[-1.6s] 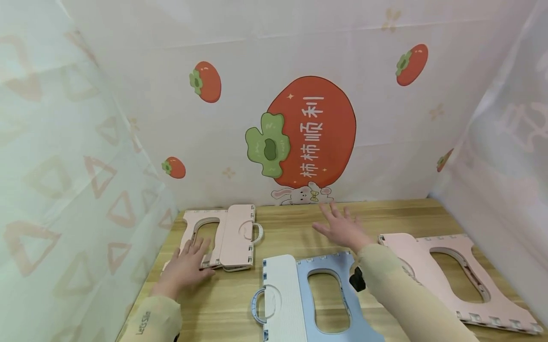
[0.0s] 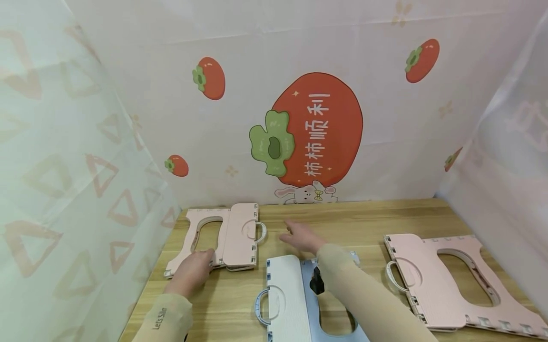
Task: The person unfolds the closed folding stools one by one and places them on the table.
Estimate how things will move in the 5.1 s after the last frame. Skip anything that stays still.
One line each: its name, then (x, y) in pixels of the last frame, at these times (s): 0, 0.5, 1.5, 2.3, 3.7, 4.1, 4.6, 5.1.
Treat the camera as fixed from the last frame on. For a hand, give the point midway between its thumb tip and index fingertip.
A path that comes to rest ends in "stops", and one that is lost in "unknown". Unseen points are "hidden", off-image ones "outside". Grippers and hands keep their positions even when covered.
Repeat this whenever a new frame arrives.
right hand: (278, 229) (274, 232) (264, 236) (259, 236) (259, 234) stops

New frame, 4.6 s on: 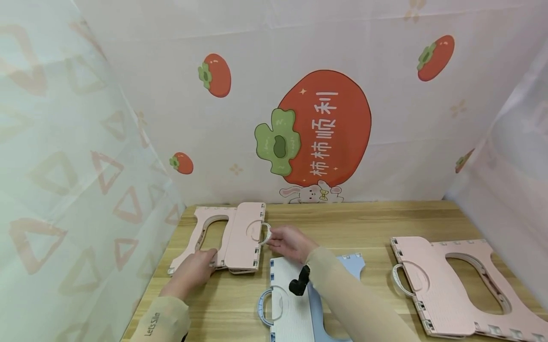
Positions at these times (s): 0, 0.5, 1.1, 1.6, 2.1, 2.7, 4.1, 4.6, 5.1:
small pink and white folding stool: (228, 237) (228, 237) (229, 235) (229, 234) (229, 233) (230, 230) (232, 226) (234, 225) (235, 222)
left hand: (210, 266) (210, 265) (213, 265) (213, 262) (213, 261) (213, 258) (218, 253) (221, 251) (223, 248)
right hand: (265, 233) (265, 231) (267, 228) (269, 225) (269, 221) (268, 215) (268, 200) (267, 195) (264, 191)

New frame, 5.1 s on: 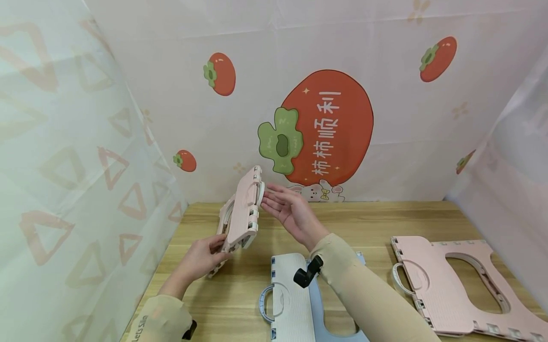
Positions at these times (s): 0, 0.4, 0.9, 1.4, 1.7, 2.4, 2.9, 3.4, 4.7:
left hand: (225, 245) (226, 245) (231, 244) (233, 245) (234, 243) (236, 245) stops
right hand: (266, 188) (265, 186) (263, 184) (260, 184) (258, 184) (255, 184) (253, 184) (253, 189) (245, 236)

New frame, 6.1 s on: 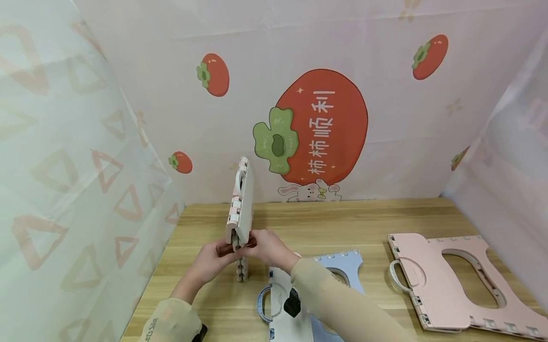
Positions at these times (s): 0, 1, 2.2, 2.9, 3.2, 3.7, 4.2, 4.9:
small pink and white folding stool: (241, 218) (237, 218) (233, 219) (231, 220) stops
left hand: (238, 248) (230, 248) (221, 250) (217, 249) (214, 248) (211, 248) stops

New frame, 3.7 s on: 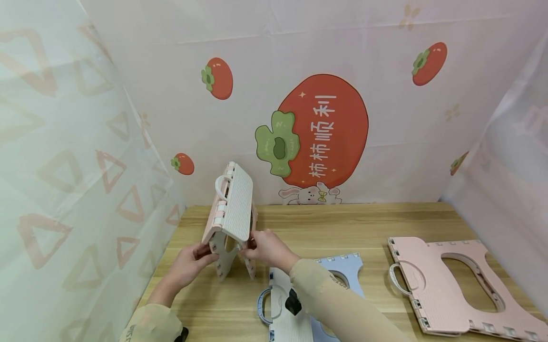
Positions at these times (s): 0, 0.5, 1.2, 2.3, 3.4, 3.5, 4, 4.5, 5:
left hand: (213, 249) (211, 248) (208, 249) (205, 248) (202, 246) stops

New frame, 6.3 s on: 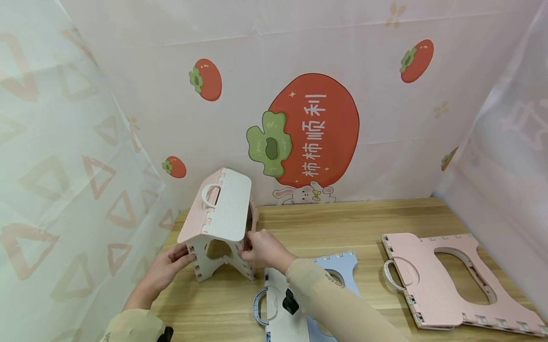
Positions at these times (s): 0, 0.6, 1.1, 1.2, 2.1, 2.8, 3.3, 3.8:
left hand: (189, 249) (187, 248) (186, 248) (186, 248) (186, 248) (185, 250) (162, 236) (172, 214)
right hand: (239, 252) (239, 253) (239, 253) (239, 254) (239, 254) (237, 253) (239, 249) (247, 218)

